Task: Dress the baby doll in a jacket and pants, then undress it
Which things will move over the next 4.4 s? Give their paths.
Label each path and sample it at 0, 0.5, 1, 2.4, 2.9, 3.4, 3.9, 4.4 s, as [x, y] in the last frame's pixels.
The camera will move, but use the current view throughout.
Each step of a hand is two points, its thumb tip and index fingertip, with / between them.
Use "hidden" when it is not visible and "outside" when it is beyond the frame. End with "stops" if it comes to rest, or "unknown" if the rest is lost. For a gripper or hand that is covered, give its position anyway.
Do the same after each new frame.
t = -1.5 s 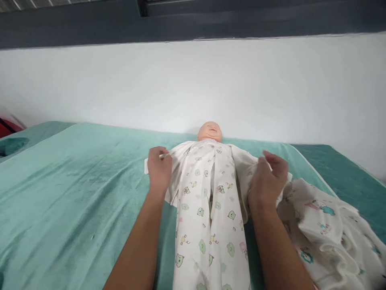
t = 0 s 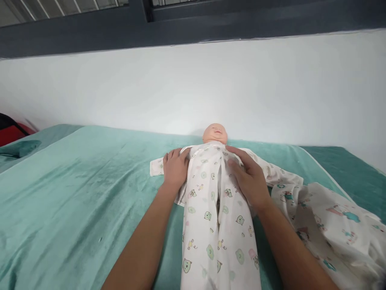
baby doll: [215, 168] [210, 168] [215, 167] [225, 171] [217, 168] [220, 167] [217, 165] [215, 166]
white baby jacket with green animal print: [180, 185] [176, 186] [175, 186] [185, 183] [181, 182] [256, 184] [261, 185] [261, 184]
left hand: [185, 158]/[190, 148] [183, 159]/[186, 148] [183, 163]/[184, 148] [178, 160]/[179, 157] [171, 158]/[172, 154] [189, 158]/[194, 146] [246, 165]/[245, 166] [247, 165]/[245, 160]
right hand: [230, 158]/[226, 149] [196, 178]/[193, 164] [191, 159]/[186, 152] [192, 152]/[193, 152] [215, 146]/[208, 143] [258, 162]/[255, 153] [259, 161]/[257, 159] [263, 161]/[259, 160]

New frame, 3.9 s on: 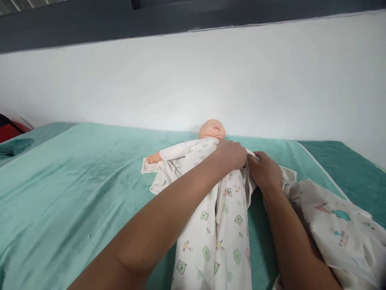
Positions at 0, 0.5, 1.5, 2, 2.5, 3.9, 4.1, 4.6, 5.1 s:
baby doll: [209, 161] [207, 163] [190, 160] [199, 163] [203, 162] stops
white baby jacket with green animal print: [251, 181] [248, 180] [240, 181] [246, 183] [239, 176] stops
white baby pants with green animal print: [216, 222] [216, 222] [216, 222] [216, 222] [200, 209] [194, 245] [196, 253] [195, 262] [194, 246]
left hand: [238, 161]/[237, 162] [240, 160]/[238, 156] [213, 147]/[218, 141] [231, 155]/[235, 147] [202, 148]/[203, 142] [192, 162]/[183, 167] [181, 178]/[173, 177] [183, 189]/[169, 186] [175, 175]/[174, 177]
right hand: [252, 156]/[251, 154] [256, 156]/[253, 155] [260, 155]/[264, 150] [279, 155]/[284, 146] [224, 150]/[222, 148] [212, 161]/[226, 171] [216, 168]/[227, 177] [215, 191]/[229, 191] [222, 188]/[229, 194]

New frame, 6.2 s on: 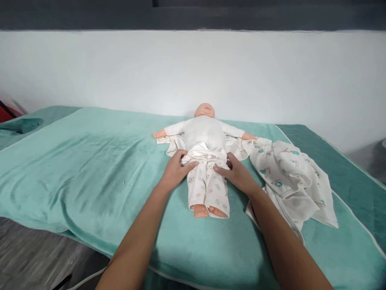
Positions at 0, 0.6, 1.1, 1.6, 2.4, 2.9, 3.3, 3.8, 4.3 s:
white baby pants with green animal print: [207, 179] [209, 185] [209, 185] [210, 188] [213, 223] [206, 221] [214, 190] [213, 191] [220, 163]
left hand: [196, 161]/[188, 158] [197, 170]/[183, 175] [198, 181]/[189, 179] [206, 224]/[193, 173] [202, 225]/[201, 207] [187, 238]/[194, 215] [201, 206]/[183, 198] [198, 123]/[154, 136] [150, 14]/[142, 51]
right hand: [215, 167]/[220, 163] [218, 174]/[217, 175] [215, 199]/[215, 176] [212, 223]/[217, 175] [218, 224]/[211, 211] [225, 205]/[233, 196] unknown

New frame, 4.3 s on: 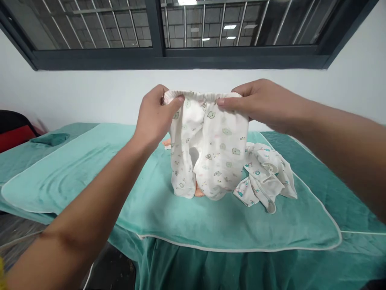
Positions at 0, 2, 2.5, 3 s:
baby doll: [198, 165] [154, 132] stops
white baby jacket with green animal print: [225, 150] [225, 150] [191, 151] [196, 168]
left hand: [181, 94]/[175, 102] [147, 133]/[150, 138] [162, 159]/[173, 155] [195, 149]/[203, 145]
right hand: [217, 98]/[231, 111] [158, 120]/[163, 116] [195, 135]/[200, 138] [208, 153]/[210, 153]

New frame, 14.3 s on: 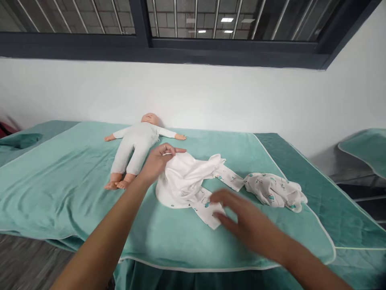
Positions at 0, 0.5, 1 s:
white baby jacket with teal print: [187, 179] [182, 162] [191, 180]
left hand: [176, 156]/[174, 156] [168, 122]/[175, 123] [229, 185]/[241, 188]
right hand: [218, 206]/[213, 201] [196, 140]/[203, 145] [197, 208]/[191, 210]

